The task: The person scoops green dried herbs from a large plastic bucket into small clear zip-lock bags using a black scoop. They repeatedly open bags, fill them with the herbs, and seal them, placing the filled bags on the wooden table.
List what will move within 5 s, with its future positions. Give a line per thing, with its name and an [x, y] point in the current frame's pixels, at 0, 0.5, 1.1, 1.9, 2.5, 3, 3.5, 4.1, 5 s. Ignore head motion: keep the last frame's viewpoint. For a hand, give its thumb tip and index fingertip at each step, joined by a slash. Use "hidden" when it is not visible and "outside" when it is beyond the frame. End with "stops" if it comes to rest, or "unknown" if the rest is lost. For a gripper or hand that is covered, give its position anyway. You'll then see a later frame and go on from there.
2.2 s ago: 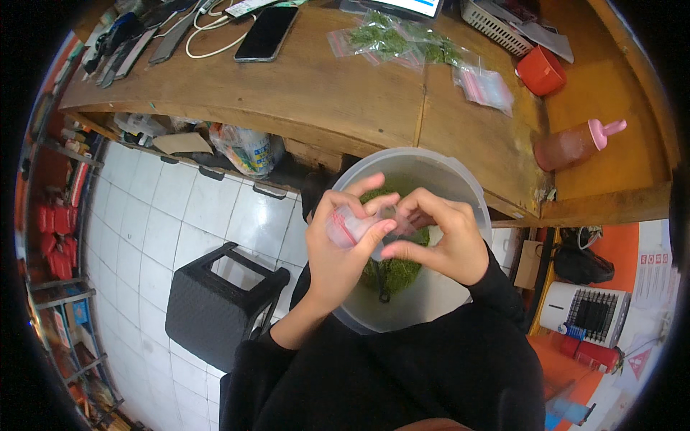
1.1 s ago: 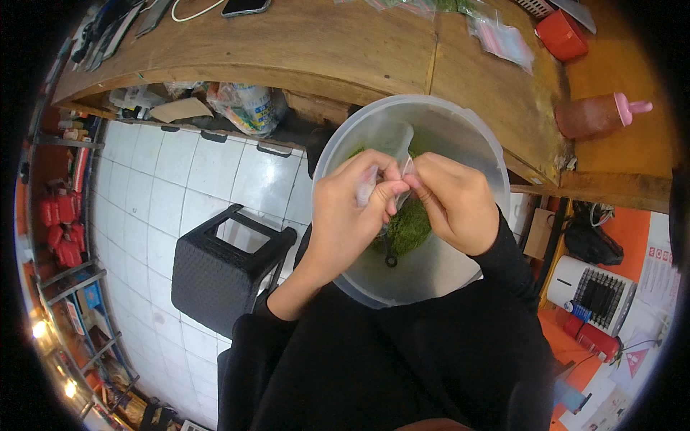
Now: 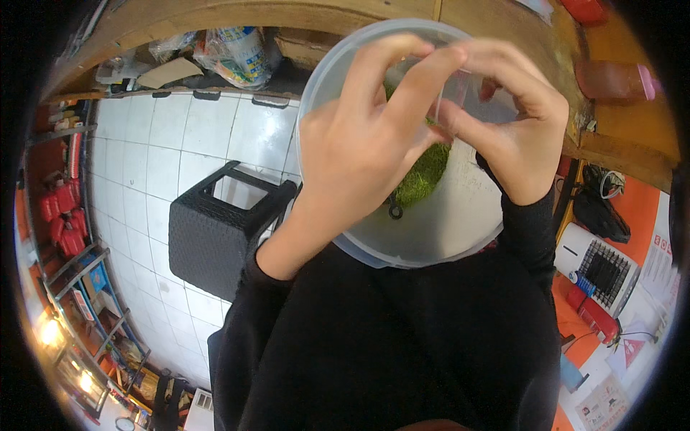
black long-handled scoop: [395, 204] [395, 204] [366, 179] [456, 129] [525, 80] [440, 155] stops
bunch of empty zip-lock bags: [332, 117] [290, 109] [290, 118] [320, 126] [378, 118] [353, 130] [368, 141] [358, 109] [366, 128]
small clear zip-lock bag: [451, 99] [320, 65] [325, 96] [368, 86] [420, 97] [435, 102] [445, 125] hidden hidden
left hand: [427, 114]/[434, 60] [359, 72]/[275, 13] [450, 124]/outside [431, 128]/[346, 26] [441, 138]/[406, 53] [413, 110]/[401, 79] [423, 129]/[419, 116] [412, 111]/[388, 65] [416, 122]/[402, 123]
right hand: [444, 102]/[440, 74] [379, 173]/[412, 163] [405, 188]/[400, 185] [496, 172]/[490, 157] [561, 162]/[560, 116] [462, 114]/[473, 95] [451, 121]/[474, 89] [439, 116]/[448, 60] [423, 122]/[438, 108]

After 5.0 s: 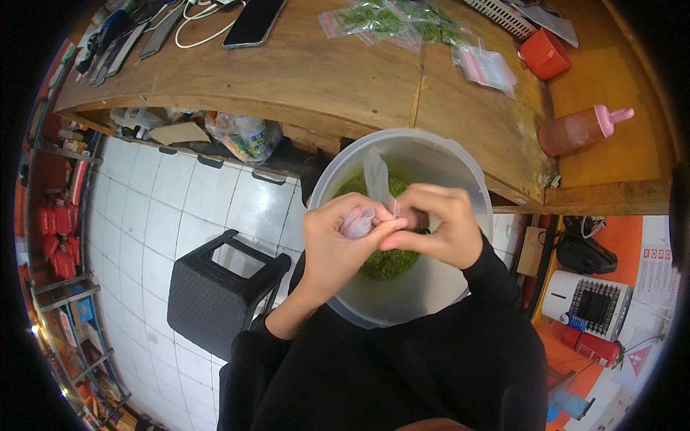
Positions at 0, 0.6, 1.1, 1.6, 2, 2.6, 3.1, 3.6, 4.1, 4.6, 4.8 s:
black long-handled scoop: [415, 237] [415, 237] [415, 237] [415, 237] [367, 228] [357, 242] [366, 269] [443, 199] [481, 175] hidden hidden
bunch of empty zip-lock bags: [357, 223] [372, 227] [362, 221] [357, 229] [312, 230] [317, 228] [308, 231] [342, 212] [368, 211] [343, 226] [344, 225]
small clear zip-lock bag: [379, 185] [389, 198] [399, 223] [383, 199] [337, 205] [341, 213] [334, 209] [375, 192] [397, 198] [402, 205] [402, 217]
left hand: [393, 217]/[383, 218] [386, 215]/[376, 218] [386, 208]/[387, 198] [400, 212]/[373, 164] [381, 225]/[316, 148] [397, 245]/[316, 146] [368, 239]/[295, 148] [402, 220]/[368, 160] [411, 227]/[385, 164] [388, 209]/[379, 190] [377, 203]/[375, 201]
right hand: [398, 218]/[410, 205] [403, 209]/[406, 201] [404, 221]/[413, 214] [434, 190]/[427, 173] [381, 229]/[379, 224] [375, 253]/[377, 251] [409, 281]/[399, 276] [471, 232]/[466, 216] [503, 228]/[494, 195] [417, 213]/[433, 202] [421, 210]/[462, 192]

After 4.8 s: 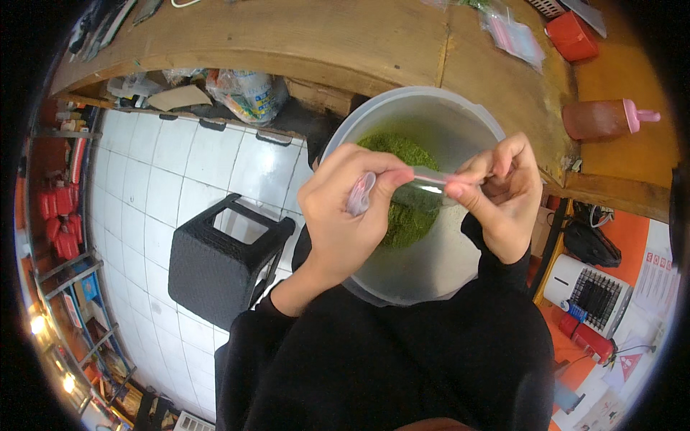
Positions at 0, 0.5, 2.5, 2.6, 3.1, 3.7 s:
bunch of empty zip-lock bags: [360, 194] [380, 185] [398, 198] [401, 200] [381, 181] [295, 225]
small clear zip-lock bag: [427, 187] [462, 116] hidden hidden hidden hidden
small clear zip-lock bag: hidden hidden [411, 177] [431, 209] [411, 181] [311, 188]
left hand: [399, 170]/[396, 167] [408, 184]/[403, 151] [412, 191]/[397, 189] [420, 194]/[407, 188] [408, 173]/[412, 142] [369, 225]/[262, 133]
right hand: [449, 181]/[494, 165] [493, 111]/[506, 98] [424, 180]/[428, 170] [426, 179]/[424, 161] [430, 191]/[430, 167] [352, 193]/[351, 193]

